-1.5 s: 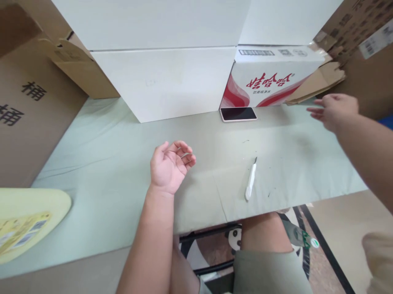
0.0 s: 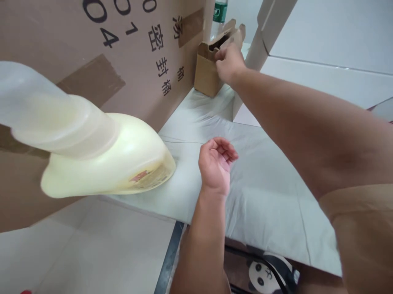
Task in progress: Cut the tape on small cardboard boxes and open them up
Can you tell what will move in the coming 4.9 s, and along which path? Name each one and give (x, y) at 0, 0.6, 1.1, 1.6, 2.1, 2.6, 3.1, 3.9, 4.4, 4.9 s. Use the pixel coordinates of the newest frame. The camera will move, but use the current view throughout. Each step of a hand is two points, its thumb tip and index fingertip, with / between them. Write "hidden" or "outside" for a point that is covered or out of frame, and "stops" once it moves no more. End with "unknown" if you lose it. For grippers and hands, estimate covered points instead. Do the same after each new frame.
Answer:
small taped brown cardboard box: (214, 65) (252, 138) (331, 209) outside (392, 213) (361, 190) outside outside (377, 236) (386, 241)
white utility knife: (380, 227) (380, 227) (380, 227) (380, 227) (380, 227) (380, 227) (380, 227) (380, 227) (380, 227) (353, 222)
left hand: (211, 140)/(225, 145) (213, 150)/(208, 140) unknown
right hand: (217, 63)/(215, 62) (313, 161)/(318, 167) outside (354, 221)/outside (374, 231)/(340, 212) (369, 236)/(335, 202) unknown

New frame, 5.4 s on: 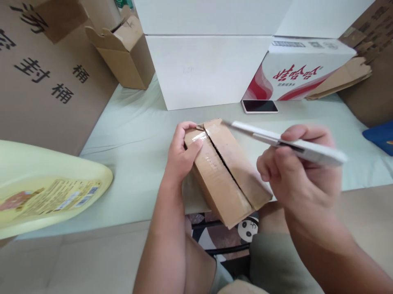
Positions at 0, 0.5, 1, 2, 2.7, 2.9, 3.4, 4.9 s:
small taped brown cardboard box: (227, 173) (223, 177) (223, 176) (223, 187) (224, 193) (227, 193) (225, 193) (232, 190)
white utility knife: (286, 144) (246, 147) (239, 146) (332, 145) (269, 161) (262, 149) stops
left hand: (200, 140)/(195, 129) (194, 138)/(194, 132) (193, 138)/(194, 132) (170, 123)/(182, 143) (185, 129)/(181, 142) (179, 123)/(183, 145) (174, 125)/(186, 146) (186, 123)/(196, 141)
right hand: (278, 151)/(282, 144) (242, 145)/(242, 147) (234, 143)/(230, 144) (335, 156)/(327, 147) (265, 165)/(264, 156) (246, 148)/(241, 132) (219, 136)/(208, 131) (220, 138)/(217, 138)

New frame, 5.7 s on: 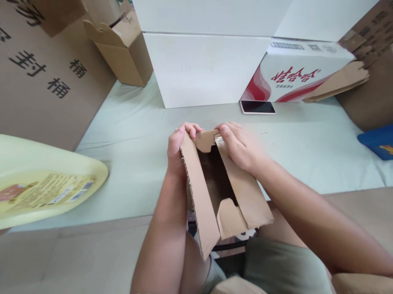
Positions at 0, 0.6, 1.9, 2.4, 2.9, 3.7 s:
small taped brown cardboard box: (222, 188) (224, 187) (222, 187) (214, 183) (240, 165) (249, 147)
left hand: (179, 121)/(193, 140) (183, 120)/(195, 139) (176, 118)/(193, 141) (154, 123)/(172, 139) (194, 129)/(197, 135) (223, 149)/(221, 153)
right hand: (219, 125)/(218, 142) (219, 127)/(217, 141) (218, 128)/(215, 141) (271, 163)/(256, 165) unknown

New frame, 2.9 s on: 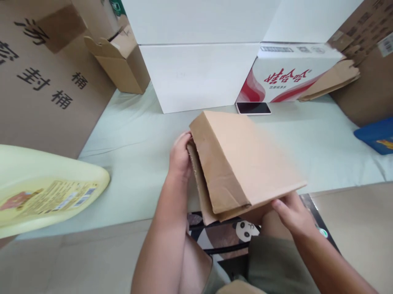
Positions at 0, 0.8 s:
small taped brown cardboard box: (236, 166) (244, 148)
left hand: (190, 133)/(193, 138) (218, 151)/(218, 155)

